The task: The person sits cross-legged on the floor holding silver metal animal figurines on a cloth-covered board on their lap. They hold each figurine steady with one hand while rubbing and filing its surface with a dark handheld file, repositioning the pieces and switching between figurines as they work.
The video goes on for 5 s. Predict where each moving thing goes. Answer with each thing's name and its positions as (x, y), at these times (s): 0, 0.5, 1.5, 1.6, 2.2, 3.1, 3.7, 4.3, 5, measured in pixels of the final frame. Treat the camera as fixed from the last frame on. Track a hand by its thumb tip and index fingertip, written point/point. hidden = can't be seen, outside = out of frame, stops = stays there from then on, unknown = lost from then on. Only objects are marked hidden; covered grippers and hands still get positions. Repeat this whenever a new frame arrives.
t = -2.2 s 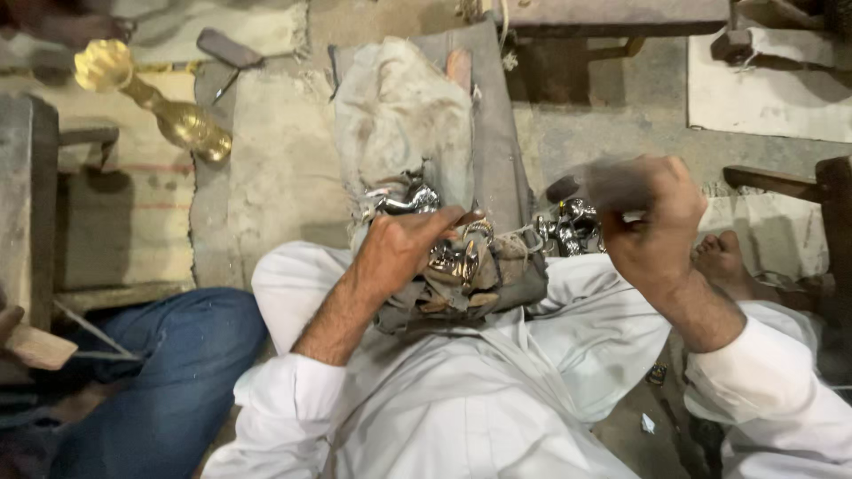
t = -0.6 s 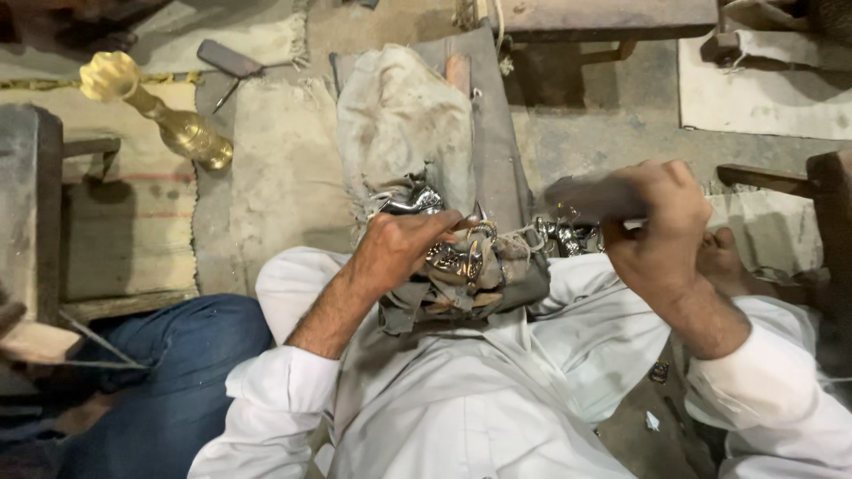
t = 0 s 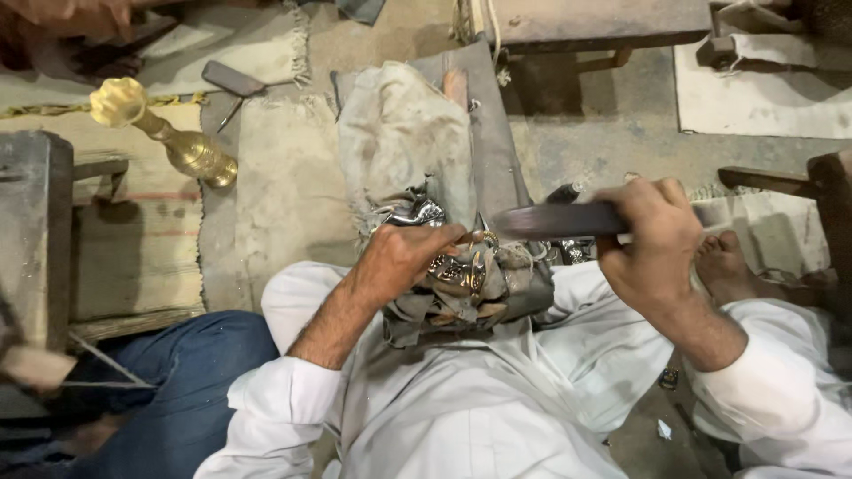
long dark wooden striking stick: (612, 218) (625, 218) (586, 226) (588, 225) (608, 217) (606, 220) (609, 225) (568, 225) (447, 156)
small rusty metal chisel: (461, 238) (461, 242) (363, 192) (359, 202) (440, 249) (444, 249) (451, 245) (387, 210) (393, 232)
left hand: (439, 248)/(459, 226) (438, 247)/(462, 229) (388, 217)/(375, 199) (386, 225)/(372, 202) (433, 256)/(444, 235) (434, 252)/(453, 231) (437, 255)/(452, 235) (413, 224)/(397, 210) (417, 233)/(397, 229)
right hand: (609, 222)/(601, 196) (608, 232)/(617, 198) (571, 249)/(585, 220) (591, 230)/(572, 221) (582, 231)/(585, 194) (596, 227)/(580, 196) (595, 229)/(579, 202) (547, 248)/(554, 221) (442, 166)/(409, 142)

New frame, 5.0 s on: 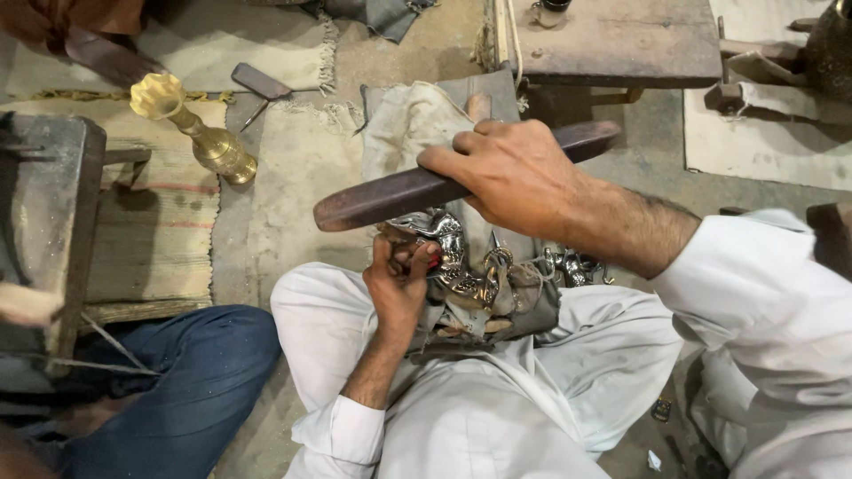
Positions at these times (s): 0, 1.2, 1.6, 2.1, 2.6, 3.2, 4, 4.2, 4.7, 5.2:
long dark wooden striking stick: (469, 176) (532, 134) (501, 145) (514, 166) (553, 179) (569, 166) (496, 124) (502, 118) (503, 107) (549, 195)
small rusty metal chisel: (405, 242) (418, 241) (422, 243) (421, 248) (411, 246) (417, 254) (402, 228) (406, 227) (408, 226) (378, 217)
left hand: (428, 245)/(409, 240) (433, 251)/(420, 239) (435, 252)/(424, 248) (436, 258)/(430, 251) (430, 253)/(414, 234) (437, 259)/(430, 250) (431, 240)/(414, 237) (433, 239)/(416, 234) (435, 240)/(418, 235) (410, 240)/(394, 217)
right hand: (463, 185)/(434, 160) (495, 156)/(480, 141) (502, 154)/(480, 124) (522, 181)/(494, 151) (548, 199)/(517, 166) (525, 182)/(505, 169) (453, 145)/(442, 131) (462, 146)/(451, 133) (452, 131)/(441, 117) (545, 219)/(536, 198)

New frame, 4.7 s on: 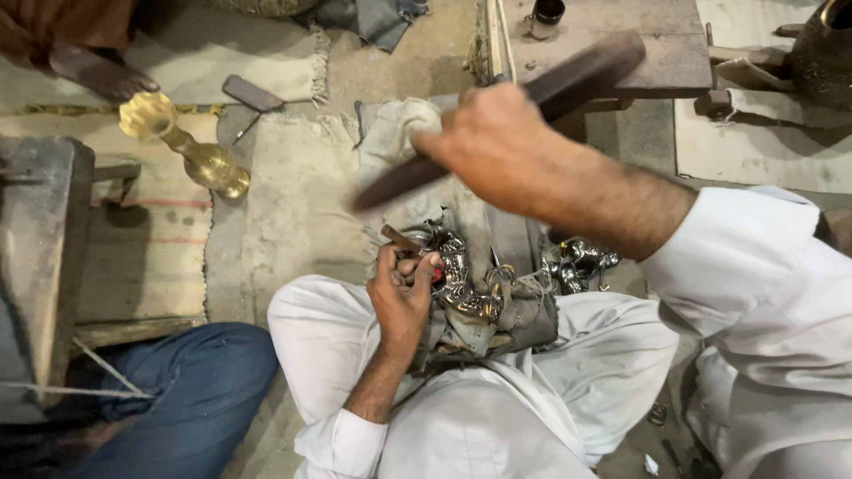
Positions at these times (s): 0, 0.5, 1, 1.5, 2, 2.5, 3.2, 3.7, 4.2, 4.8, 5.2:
long dark wooden striking stick: (499, 126) (546, 211) (571, 280) (619, 266) (576, 278) (596, 268) (605, 274) (597, 287) (603, 272) (612, 275) (600, 290)
small rusty metal chisel: (405, 241) (374, 233) (469, 248) (475, 264) (480, 249) (485, 255) (488, 252) (474, 255) (478, 265) (483, 263) (473, 261)
left hand: (432, 255)/(415, 250) (406, 255)/(390, 232) (465, 271)/(471, 244) (462, 277)/(475, 256) (473, 269)/(473, 247) (474, 272)/(477, 250) (474, 274)/(481, 248) (464, 273)/(476, 248) (460, 278)/(476, 255) (457, 274)/(480, 253) (461, 279)/(474, 255)
right hand: (448, 150)/(437, 135) (542, 235)/(533, 214) (550, 302)/(554, 267) (606, 278)/(612, 238) (556, 297)/(567, 269) (592, 284)/(599, 242) (601, 290)/(600, 247) (591, 299)/(580, 258) (599, 282)/(604, 248) (595, 281)/(613, 252) (592, 305)/(584, 265)

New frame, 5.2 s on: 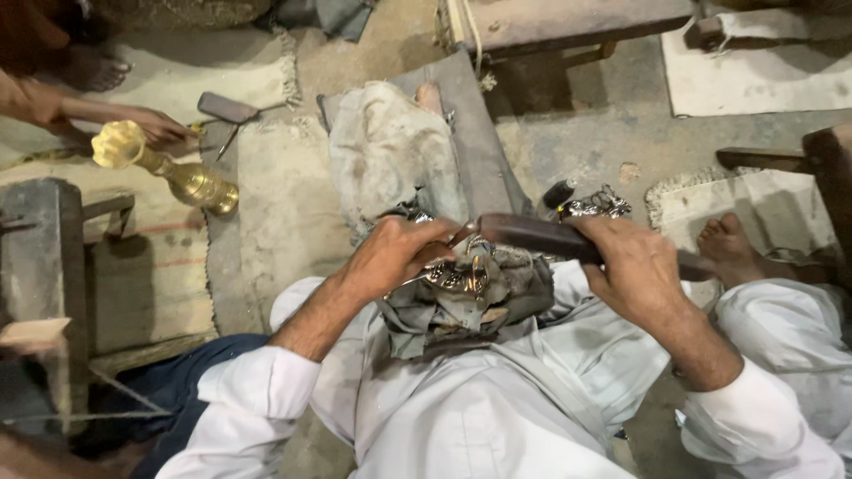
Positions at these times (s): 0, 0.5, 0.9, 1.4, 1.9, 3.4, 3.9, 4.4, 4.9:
long dark wooden striking stick: (596, 246) (579, 243) (588, 239) (599, 248) (610, 242) (590, 241) (614, 237) (597, 231) (588, 237)
small rusty metal chisel: (459, 237) (465, 246) (468, 246) (468, 246) (456, 237) (458, 247) (445, 240) (449, 255) (456, 252)
left hand: (451, 257)/(459, 231) (450, 263)/(461, 238) (447, 263)/(465, 238) (441, 257)/(469, 237) (445, 253)/(460, 228) (433, 255)/(463, 240) stops
right hand: (591, 263)/(576, 222) (592, 257)/(573, 219) (591, 249)/(586, 217) (601, 262)/(591, 224) (602, 259)/(584, 215) (600, 256)/(586, 217) (601, 251)/(575, 210) (583, 237)/(583, 204) (591, 237)/(579, 208)

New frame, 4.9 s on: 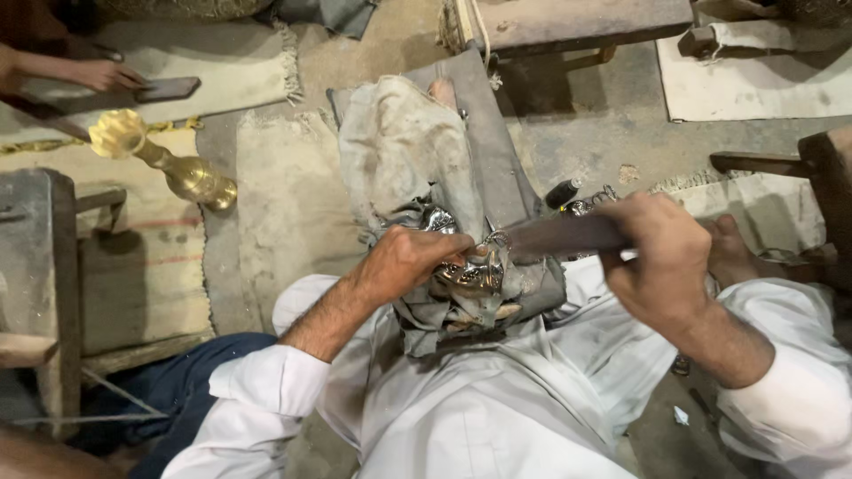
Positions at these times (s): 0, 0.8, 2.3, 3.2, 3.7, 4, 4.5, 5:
long dark wooden striking stick: (604, 234) (619, 240) (498, 127) (468, 126) (540, 160) (564, 168) (554, 163) (581, 136)
small rusty metal chisel: (467, 250) (466, 253) (402, 231) (406, 234) (395, 241) (425, 238) (427, 264) (423, 259)
left hand: (447, 255)/(470, 238) (442, 259)/(468, 240) (428, 241)/(411, 235) (436, 243)/(416, 240) (427, 251)/(407, 235) (445, 248)/(429, 238) (445, 250)/(429, 242) (443, 249)/(419, 238)
right hand: (606, 234)/(597, 205) (615, 257)/(596, 218) (452, 154)/(441, 137) (465, 135)/(434, 111) (528, 194)/(522, 159) (555, 194)/(530, 158) (538, 165)/(504, 151) (533, 152)/(515, 136)

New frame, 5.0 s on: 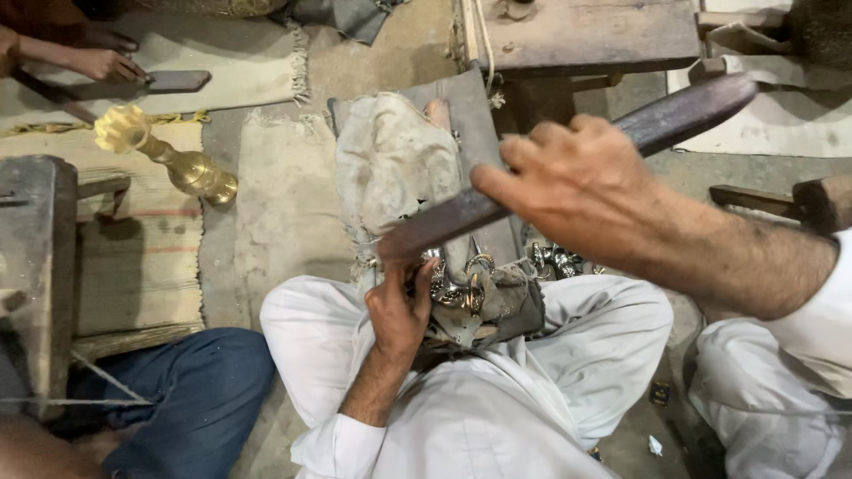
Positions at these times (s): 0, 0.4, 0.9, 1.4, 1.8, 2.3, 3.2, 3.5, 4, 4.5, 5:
long dark wooden striking stick: (564, 170) (564, 178) (558, 177) (561, 173) (575, 183) (561, 156) (558, 158) (558, 151) (556, 190) (551, 167) (554, 160)
small rusty metal chisel: (409, 271) (410, 272) (410, 269) (411, 266) (401, 255) (411, 243) (418, 241) (415, 236) (416, 235) (421, 226) (423, 225)
left hand: (429, 263)/(407, 250) (432, 261)/(414, 254) (431, 262)/(413, 250) (431, 263)/(413, 258) (418, 261)/(401, 246) (429, 255)/(412, 241) (431, 253)/(417, 231) (430, 253)/(412, 235) (434, 252)/(423, 224) stops
right hand: (518, 181)/(502, 163) (523, 191)/(500, 172) (530, 187)/(510, 172) (532, 171)/(513, 166) (556, 202)/(532, 180) (532, 167)/(510, 152) (544, 175)/(520, 151) (533, 155)/(522, 146) (554, 216)/(535, 183) (543, 182)/(514, 151) (539, 164)/(513, 145)

